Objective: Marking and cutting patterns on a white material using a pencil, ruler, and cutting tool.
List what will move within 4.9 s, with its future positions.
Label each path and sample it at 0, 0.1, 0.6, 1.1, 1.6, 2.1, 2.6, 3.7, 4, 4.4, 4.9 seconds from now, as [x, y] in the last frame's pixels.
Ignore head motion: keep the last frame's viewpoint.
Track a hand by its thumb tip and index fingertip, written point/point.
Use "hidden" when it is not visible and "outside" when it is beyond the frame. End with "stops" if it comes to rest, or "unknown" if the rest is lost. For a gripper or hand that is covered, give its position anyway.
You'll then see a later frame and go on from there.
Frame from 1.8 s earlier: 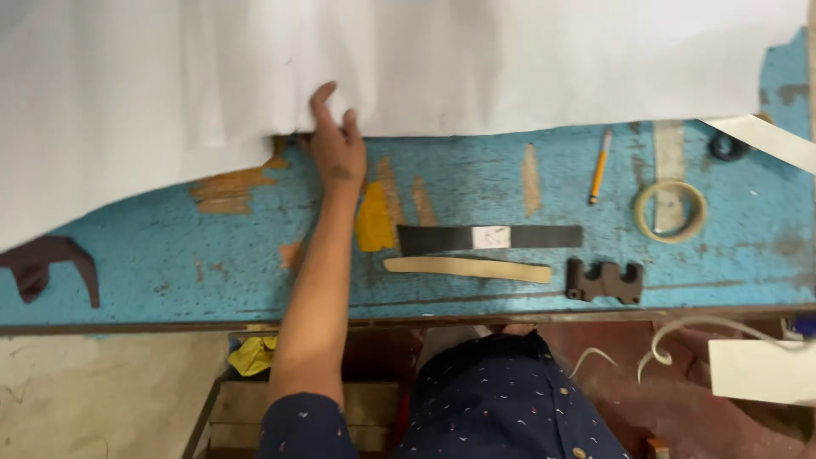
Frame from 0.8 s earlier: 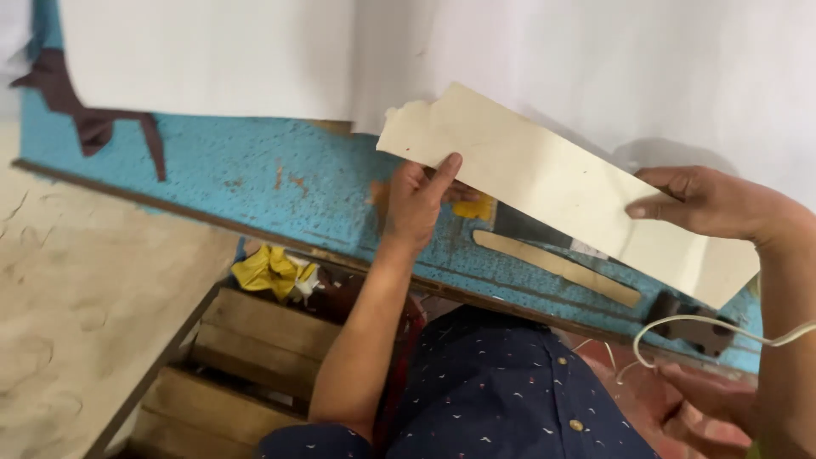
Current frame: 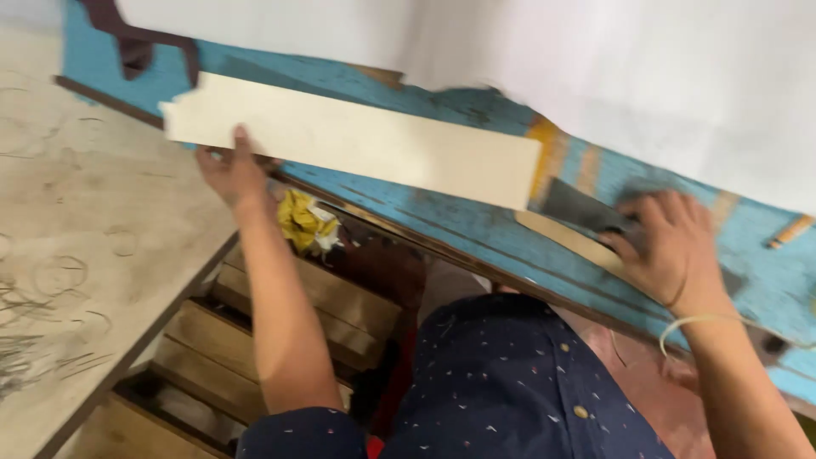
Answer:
long cream strip of stiff material: [354, 138] [363, 149] [314, 129] stops
black collar template with white label: [618, 229] [622, 229] [436, 176] [398, 190] [334, 96] [382, 121] [405, 140] stops
left hand: [238, 133]/[207, 131] [240, 133]/[181, 136] [365, 169]/[376, 152] [401, 114]/[402, 109] [291, 29]/[286, 20] [330, 125]/[317, 120] [348, 139]/[330, 120] [359, 135]/[343, 117] stops
right hand: [604, 242]/[625, 214] [619, 238]/[640, 217] [464, 197]/[472, 185] [459, 225]/[473, 202] [441, 225]/[462, 191] [486, 199]/[499, 172] [509, 177]/[504, 160] [511, 185]/[506, 163] [503, 187]/[502, 167] stops

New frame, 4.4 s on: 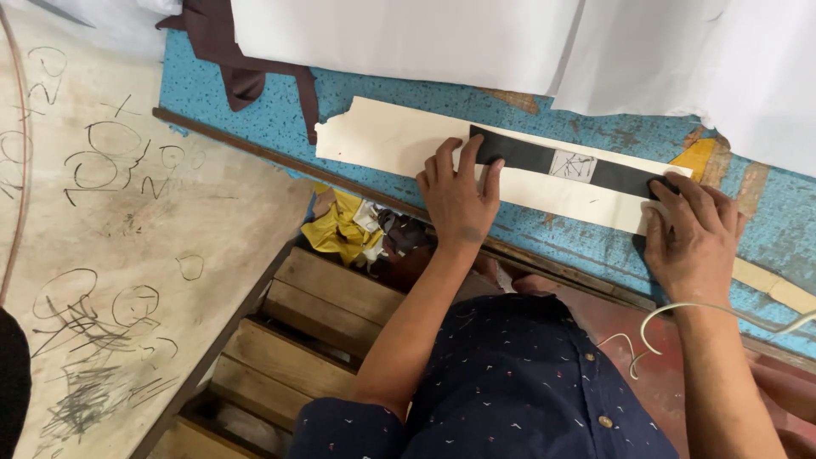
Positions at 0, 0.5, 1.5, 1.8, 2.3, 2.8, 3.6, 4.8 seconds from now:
black collar template with white label: [573, 166] [573, 165] [574, 165] [576, 166] [575, 166] [561, 164] [553, 161] [548, 149]
left hand: [498, 160]/[481, 140] [499, 160]/[482, 140] [478, 166]/[479, 137] [526, 177]/[517, 153] [561, 158]/[515, 147] [572, 168]/[519, 141] [567, 166]/[509, 140] [597, 153]/[512, 131]
right hand: [653, 206]/[653, 187] [656, 207]/[655, 187] [656, 205]/[654, 187] [659, 206]/[655, 186] [658, 213]/[661, 188] [665, 224]/[679, 191] [666, 223]/[678, 188] unknown

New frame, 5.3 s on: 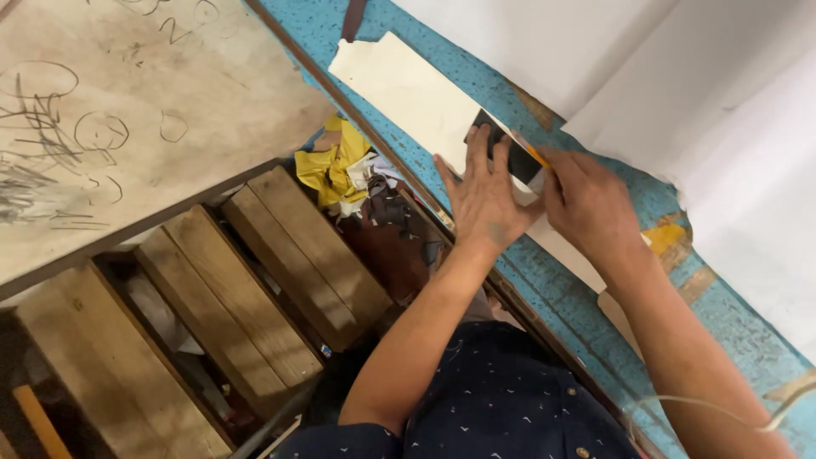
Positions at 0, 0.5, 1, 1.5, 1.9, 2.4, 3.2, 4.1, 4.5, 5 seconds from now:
yellow pencil: [535, 154] [508, 122] [518, 138] [588, 197] [610, 216] [628, 232] [681, 280] [589, 248] [585, 232] [466, 165]
left hand: [549, 202]/[511, 140] [545, 201]/[508, 139] [547, 200]/[509, 137] [563, 196]/[510, 140] [558, 195]/[534, 166] [600, 221]/[543, 172] [603, 227]/[541, 172] [496, 191]/[537, 177] [506, 156]/[536, 176] [507, 148]/[531, 186]
right hand: [550, 174]/[542, 157] [522, 134]/[514, 126] [541, 161]/[530, 151] [618, 220]/[595, 196] [636, 246]/[620, 217] [648, 260]/[633, 231] [714, 329]/[695, 287] [602, 265]/[605, 259] [593, 251]/[599, 243] [458, 188]/[469, 163]

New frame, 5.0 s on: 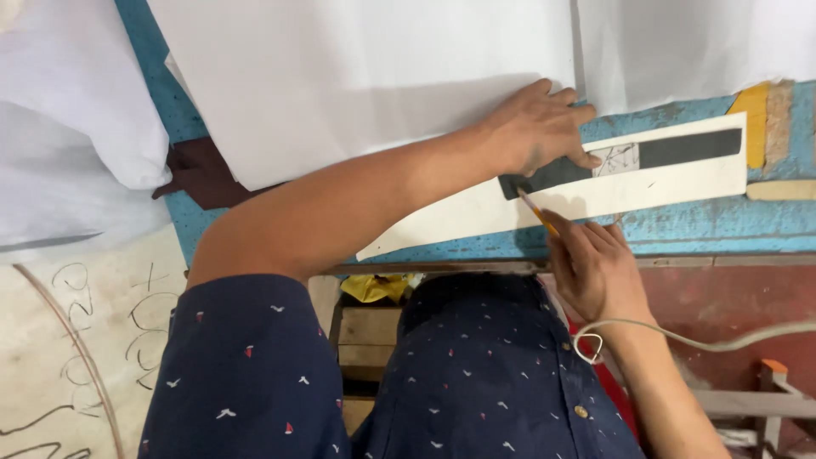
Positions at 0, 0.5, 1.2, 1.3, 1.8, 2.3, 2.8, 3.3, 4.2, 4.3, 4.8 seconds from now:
yellow pencil: [542, 217] [490, 193] [538, 230] [531, 223] [561, 190] [540, 197] [568, 186] [648, 167] [692, 171] [702, 169] outside
left hand: [541, 161]/[596, 167] [544, 165]/[601, 167] [529, 174]/[599, 167] [524, 177]/[599, 167] [518, 190]/[602, 165] [523, 179]/[602, 163] [511, 172]/[595, 166] [526, 170]/[596, 162] [630, 153]/[653, 150] [618, 150]/[664, 146] [576, 168]/[678, 136]
right hand: [556, 239]/[544, 214] [523, 219]/[512, 193] [557, 258]/[554, 236] [554, 245]/[551, 232] [581, 207]/[574, 198] [562, 214]/[556, 208] [579, 206]/[571, 196] [664, 183]/[655, 180] [653, 189]/[653, 175] [657, 188]/[656, 176] [779, 155]/[777, 155]

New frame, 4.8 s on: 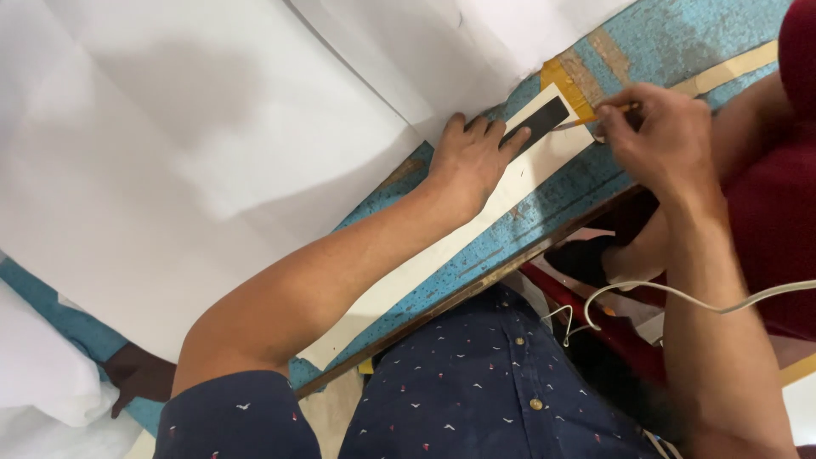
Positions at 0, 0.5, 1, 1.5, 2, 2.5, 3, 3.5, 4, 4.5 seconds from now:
black collar template with white label: [523, 133] [523, 133] [515, 137] [435, 131] [507, 153] outside outside stops
yellow pencil: [589, 120] [634, 86] [583, 153] [587, 216] [680, 99] outside [725, 7] stops
large white sheet: [268, 128] [268, 128] [268, 128] [268, 128] [268, 128] [268, 128] [268, 128] outside outside outside
left hand: [464, 192]/[524, 129] [476, 190]/[524, 129] [460, 179]/[492, 137] [417, 169]/[412, 157] [473, 188]/[451, 165] [503, 194]/[484, 170] [501, 187]/[475, 169] [543, 33]/[489, 19] outside outside
right hand: [598, 112]/[599, 111] [647, 80]/[643, 80] [609, 150]/[606, 141] [624, 194]/[611, 193] [520, 208]/[522, 198] [717, 10]/outside outside outside outside outside

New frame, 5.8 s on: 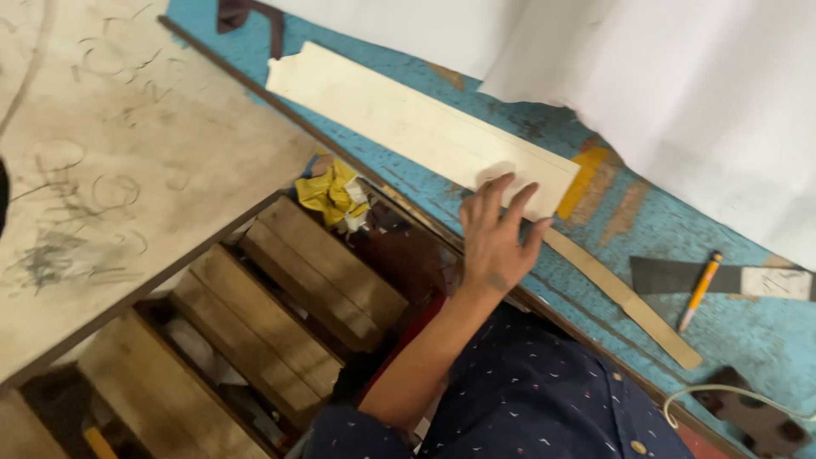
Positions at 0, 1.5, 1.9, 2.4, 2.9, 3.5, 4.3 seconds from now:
narrow tan curved template: [622, 295] [622, 295] [622, 295] [604, 308] [450, 214] [426, 152] [443, 160]
left hand: [549, 219]/[536, 186] [542, 221]/[522, 186] [560, 237]/[547, 204] [570, 290]/[598, 291] [457, 223]/[443, 217] [398, 144]/[392, 108] [403, 136]/[383, 116]

